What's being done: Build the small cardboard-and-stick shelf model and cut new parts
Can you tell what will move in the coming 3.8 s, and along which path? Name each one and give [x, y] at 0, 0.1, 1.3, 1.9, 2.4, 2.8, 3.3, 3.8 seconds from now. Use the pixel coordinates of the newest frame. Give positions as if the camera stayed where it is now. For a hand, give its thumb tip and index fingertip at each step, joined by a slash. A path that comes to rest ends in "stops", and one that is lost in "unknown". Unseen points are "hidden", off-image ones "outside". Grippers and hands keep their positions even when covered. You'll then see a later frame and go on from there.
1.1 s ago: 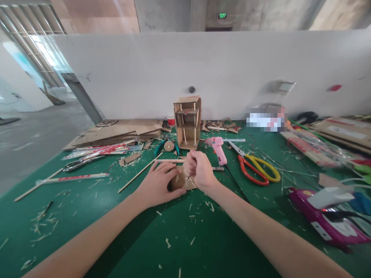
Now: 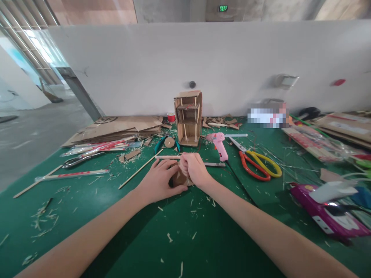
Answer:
small brown cardboard piece: [181, 178] [180, 179] [186, 172] [182, 174] [182, 174] [177, 174] [179, 177] [179, 178]
thin metal poking tool: hidden hidden [231, 138] [202, 163] [202, 164] [202, 165] [195, 169] hidden
left hand: [186, 189]/[182, 171] [186, 189]/[181, 171] [174, 176]/[181, 179] [168, 178]/[185, 171] [173, 181]/[186, 172] [174, 170]/[177, 161] [176, 175]/[181, 165] [185, 192]/[182, 170]
right hand: [182, 154]/[190, 165] [181, 155]/[189, 165] [256, 122]/[228, 133] [200, 163]/[197, 168] [199, 164]/[194, 168] [199, 164]/[196, 171] [194, 166]/[192, 173] [188, 141]/[195, 160]

